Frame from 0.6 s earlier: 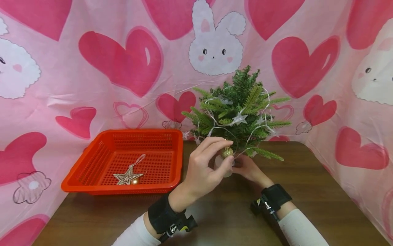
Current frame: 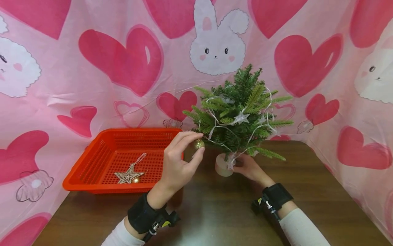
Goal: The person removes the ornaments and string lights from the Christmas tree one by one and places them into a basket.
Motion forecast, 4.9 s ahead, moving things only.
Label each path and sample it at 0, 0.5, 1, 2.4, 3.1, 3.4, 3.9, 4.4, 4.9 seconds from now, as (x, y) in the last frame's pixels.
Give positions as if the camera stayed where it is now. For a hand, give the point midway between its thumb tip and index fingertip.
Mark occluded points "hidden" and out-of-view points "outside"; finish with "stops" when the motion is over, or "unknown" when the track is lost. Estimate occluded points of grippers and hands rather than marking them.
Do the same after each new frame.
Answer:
gold glitter ball ornament: (199, 145) (186, 143) (170, 144) (152, 162) hidden hidden hidden hidden hidden
left hand: (203, 142) (190, 141) (172, 141) (152, 165) (148, 173) (148, 178) (148, 180) (152, 173) (175, 155)

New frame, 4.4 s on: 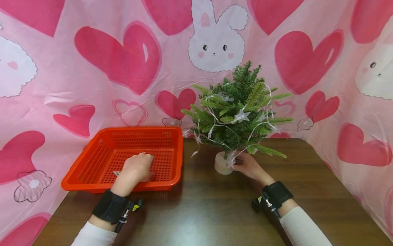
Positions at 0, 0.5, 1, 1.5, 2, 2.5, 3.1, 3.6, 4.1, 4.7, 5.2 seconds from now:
left hand: (151, 172) (174, 154) (196, 158) (213, 161) (212, 163) (207, 159) (197, 148) (180, 148) (178, 139) (193, 144) (189, 146)

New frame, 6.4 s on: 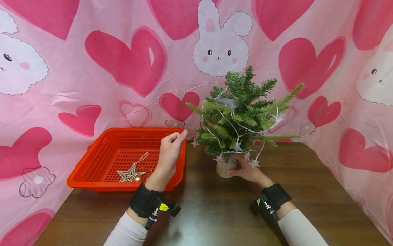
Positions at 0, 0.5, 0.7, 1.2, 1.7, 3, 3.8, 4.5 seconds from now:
star string lights: (236, 131) (237, 131) (237, 131) (240, 129) (239, 125) (229, 124) stops
left hand: (182, 139) (180, 135) (178, 132) (178, 130) (193, 136) (188, 139) (180, 137) (180, 134)

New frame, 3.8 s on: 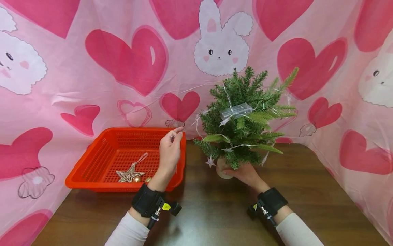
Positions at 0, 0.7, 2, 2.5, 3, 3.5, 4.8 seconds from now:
left hand: (180, 137) (180, 134) (185, 129) (186, 126) (187, 125) (182, 125) (190, 129)
right hand: (226, 161) (227, 161) (231, 171) (231, 171) (228, 167) (230, 165) (229, 162)

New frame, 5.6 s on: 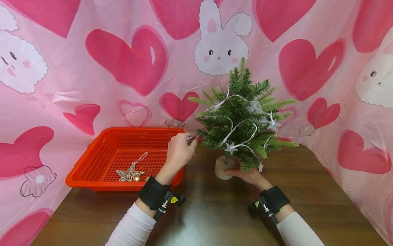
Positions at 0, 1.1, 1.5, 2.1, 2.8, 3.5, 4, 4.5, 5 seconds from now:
left hand: (198, 140) (191, 136) (190, 128) (187, 126) (194, 129) (196, 133) (196, 132) (192, 128) (189, 123)

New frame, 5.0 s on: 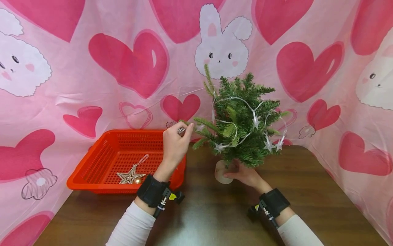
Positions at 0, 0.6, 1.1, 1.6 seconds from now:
star string lights: (236, 128) (229, 126) stops
left hand: (191, 129) (179, 119) stops

